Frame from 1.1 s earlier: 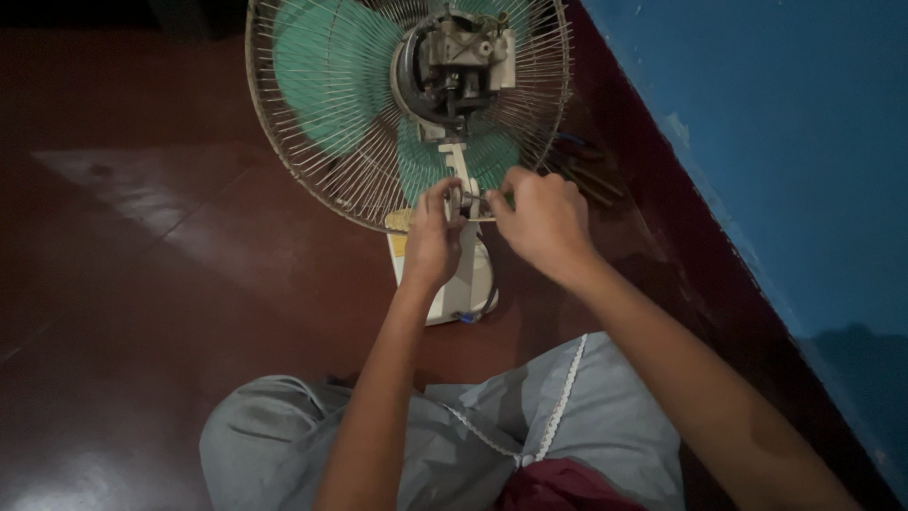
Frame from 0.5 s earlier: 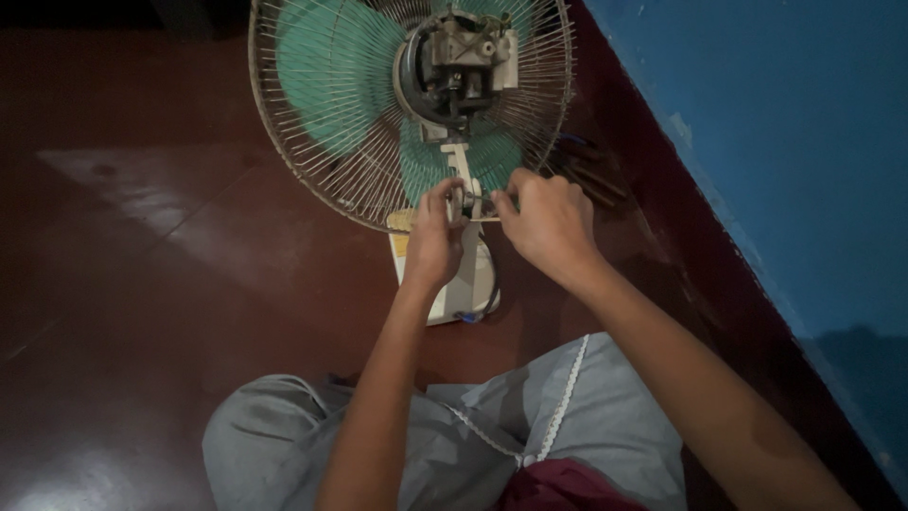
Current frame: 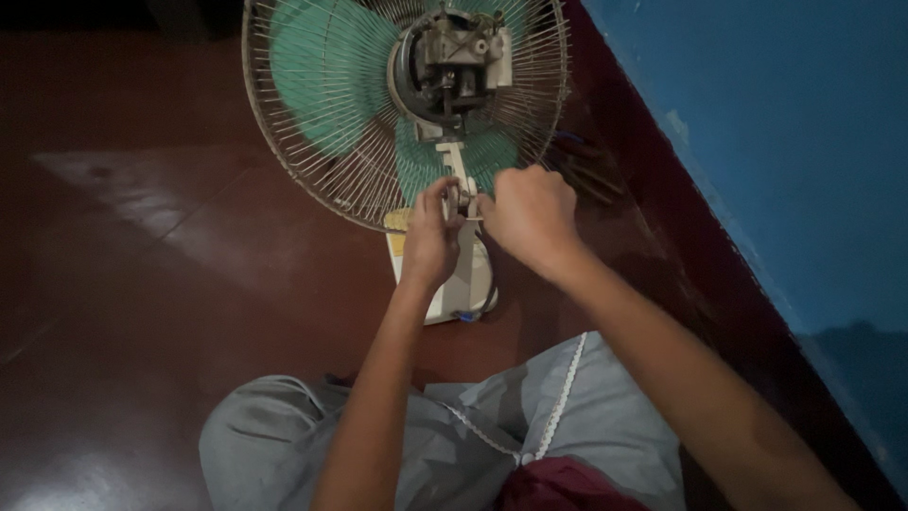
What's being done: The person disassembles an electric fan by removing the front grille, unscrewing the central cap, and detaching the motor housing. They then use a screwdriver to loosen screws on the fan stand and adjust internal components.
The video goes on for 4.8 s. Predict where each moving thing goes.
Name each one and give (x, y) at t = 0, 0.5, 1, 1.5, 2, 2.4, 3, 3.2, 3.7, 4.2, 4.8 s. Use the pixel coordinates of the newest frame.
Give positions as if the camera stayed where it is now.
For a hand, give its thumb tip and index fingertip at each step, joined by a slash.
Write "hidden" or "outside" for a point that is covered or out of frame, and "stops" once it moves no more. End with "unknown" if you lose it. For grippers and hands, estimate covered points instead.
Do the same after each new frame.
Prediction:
green-handled screwdriver: (490, 199) (497, 200) (508, 202) (507, 203) (509, 207) (508, 209) (479, 199) (493, 201) (509, 206) stops
right hand: (478, 201)/(507, 205) (509, 197)/(489, 181) (493, 207)/(512, 198) (492, 199)/(510, 205) (488, 206)/(507, 206) (491, 207)/(509, 210) (485, 201)/(494, 193) (501, 210)/(496, 185) (492, 206)/(509, 203) stops

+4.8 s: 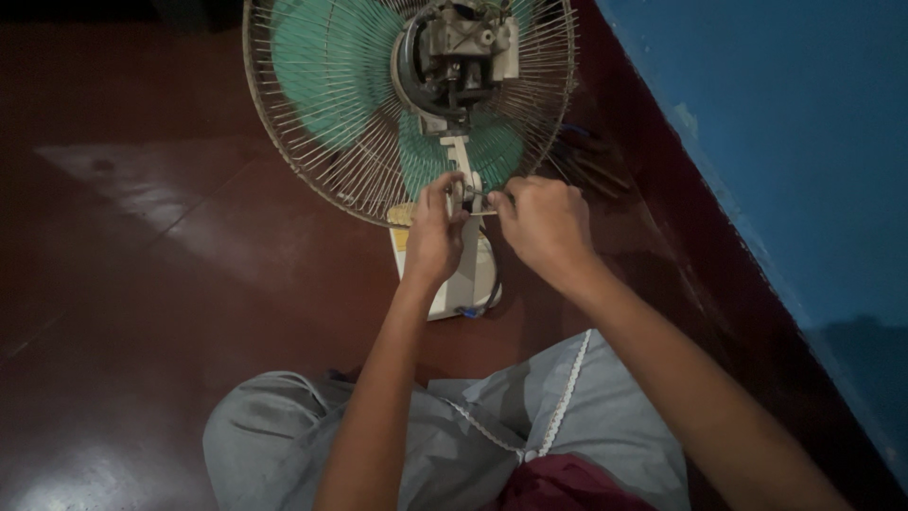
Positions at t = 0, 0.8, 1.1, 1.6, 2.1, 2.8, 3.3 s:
right hand: (492, 195)/(508, 201) (487, 198)/(514, 207) (497, 208)/(493, 178) (495, 202)/(516, 193) (494, 205)/(507, 197) (490, 198)/(500, 183) (483, 192)/(511, 193)

